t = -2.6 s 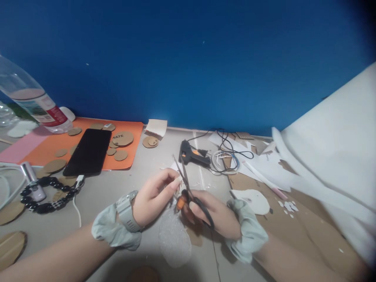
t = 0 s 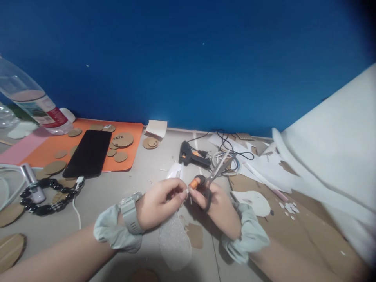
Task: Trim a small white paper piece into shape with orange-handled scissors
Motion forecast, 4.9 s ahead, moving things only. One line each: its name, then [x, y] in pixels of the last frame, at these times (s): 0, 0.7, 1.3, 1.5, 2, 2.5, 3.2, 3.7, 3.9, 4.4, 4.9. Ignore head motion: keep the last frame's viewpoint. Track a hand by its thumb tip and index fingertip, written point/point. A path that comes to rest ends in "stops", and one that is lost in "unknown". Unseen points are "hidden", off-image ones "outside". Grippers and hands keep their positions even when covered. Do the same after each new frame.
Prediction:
orange and black handled scissors: [210, 180] [210, 180] [200, 179] [190, 188] [187, 192] [187, 191] [187, 192] [186, 192] [195, 184] [210, 180] [209, 179]
small white paper piece: [187, 191] [187, 190] [183, 187] [179, 184] [180, 185] [181, 187] [181, 186] [181, 186] [181, 187] [187, 191] [186, 189]
left hand: [186, 192]/[186, 199] [186, 192]/[186, 198] [183, 185]/[183, 192] [178, 179]/[179, 186] [178, 180]/[180, 186] [180, 181]/[181, 188] [180, 182]/[181, 189] [179, 181]/[180, 188] [181, 183]/[181, 189] [186, 192]/[187, 197] [185, 190]/[186, 196]
right hand: [189, 187]/[191, 191] [188, 188]/[191, 193] [193, 186]/[190, 198] [188, 198]/[185, 210] [183, 202]/[184, 210] [183, 202]/[181, 210] [183, 204]/[180, 209] [182, 202]/[182, 209] [184, 196]/[185, 200] [188, 187]/[192, 190] [187, 190]/[191, 193]

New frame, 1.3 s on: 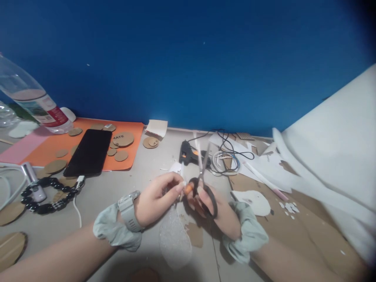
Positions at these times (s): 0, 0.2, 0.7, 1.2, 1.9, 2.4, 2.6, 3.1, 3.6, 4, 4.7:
orange and black handled scissors: [200, 179] [190, 188] [187, 191] [187, 191] [187, 191] [187, 191] [195, 183] [210, 180] [210, 179] [198, 180] [187, 192]
left hand: [183, 184]/[183, 192] [178, 178]/[180, 185] [179, 179]/[180, 186] [180, 181]/[181, 187] [180, 181]/[181, 188] [180, 180]/[180, 188] [181, 182]/[182, 189] [187, 191]/[187, 196] [185, 190]/[186, 195] [182, 183]/[183, 190] [178, 179]/[180, 184]
right hand: [193, 186]/[190, 197] [188, 197]/[186, 209] [183, 201]/[184, 209] [184, 201]/[182, 209] [183, 203]/[180, 209] [182, 202]/[182, 208] [184, 195]/[186, 199] [189, 187]/[192, 189] [187, 189]/[191, 193] [192, 188]/[191, 200] [182, 201]/[183, 209]

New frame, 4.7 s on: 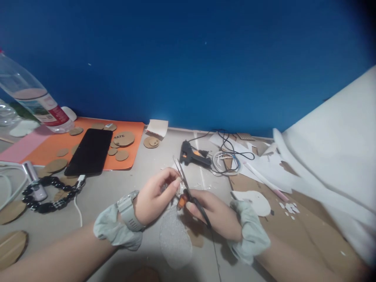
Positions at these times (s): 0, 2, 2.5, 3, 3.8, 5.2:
orange and black handled scissors: [187, 192] hidden hidden hidden [207, 173] hidden
small white paper piece: [180, 184] [183, 183] [184, 183] [182, 175] [183, 178] [180, 177]

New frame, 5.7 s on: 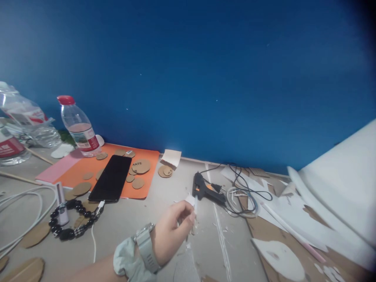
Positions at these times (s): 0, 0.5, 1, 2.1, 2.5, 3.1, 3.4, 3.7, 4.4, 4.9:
orange and black handled scissors: hidden [212, 215] [198, 227] [198, 225] [199, 224] [198, 225] [198, 224] [198, 224] [196, 224] [221, 211]
left hand: [193, 213]/[195, 221] [190, 207]/[189, 218] [191, 209]/[191, 218] [192, 209]/[193, 217] [192, 209]/[194, 216] [191, 208]/[191, 217] [191, 207]/[190, 217] [190, 207]/[189, 217] [189, 206]/[189, 217] [196, 217]/[195, 226]

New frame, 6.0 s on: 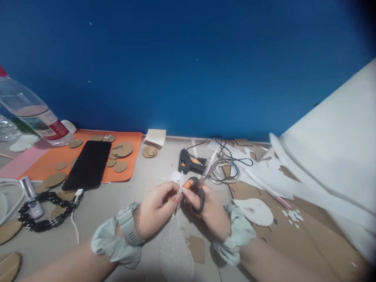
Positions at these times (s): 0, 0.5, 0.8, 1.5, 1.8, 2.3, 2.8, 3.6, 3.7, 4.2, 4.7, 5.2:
orange and black handled scissors: [200, 182] [191, 184] [183, 192] [180, 197] [180, 196] [180, 196] [181, 195] [202, 181] [202, 182] [201, 182] [188, 186] [180, 198]
small white paper piece: [180, 190] [176, 188] [172, 184] [175, 190] [174, 189] [174, 191] [175, 188] [181, 192] [181, 193] [181, 192] [174, 187] [173, 188]
left hand: [180, 193]/[182, 202] [176, 187]/[177, 196] [170, 182]/[172, 192] [173, 186]/[175, 196] [172, 186]/[174, 192] [173, 186]/[175, 195] [174, 185]/[175, 194] [179, 193]/[178, 204] [180, 195]/[180, 204] [180, 194]/[182, 204] [173, 185]/[175, 195] [171, 185]/[173, 193]
right hand: [183, 188]/[186, 195] [183, 189]/[182, 205] [175, 202]/[178, 211] [172, 210]/[177, 214] [171, 211]/[176, 213] [171, 208]/[174, 213] [173, 203]/[177, 210] [183, 188]/[185, 193] [181, 188]/[185, 194] [180, 189]/[186, 193] [181, 194]/[182, 209] [171, 210]/[177, 216]

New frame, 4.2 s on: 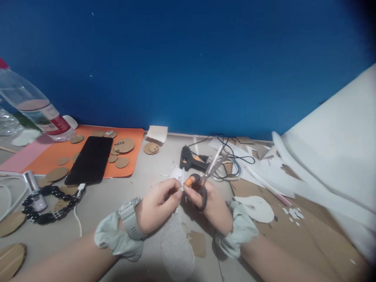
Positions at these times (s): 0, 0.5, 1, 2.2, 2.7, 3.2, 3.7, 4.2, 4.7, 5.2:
orange and black handled scissors: [203, 179] [190, 182] [182, 194] [204, 179] [180, 193] stops
small white paper piece: [182, 189] [176, 183] [175, 184] [180, 186] [174, 185] stops
left hand: [181, 190]/[183, 200] [175, 181]/[177, 191] [173, 181]/[175, 189] [178, 185]/[180, 193] [171, 180]/[174, 189] [173, 182]/[174, 190] [174, 183]/[176, 191] [172, 182]/[175, 189] [174, 183]/[175, 193] [174, 182]/[175, 192]
right hand: [182, 185]/[188, 190] [183, 190]/[183, 205] [172, 205]/[179, 211] [182, 185]/[186, 187] [172, 206]/[179, 211] stops

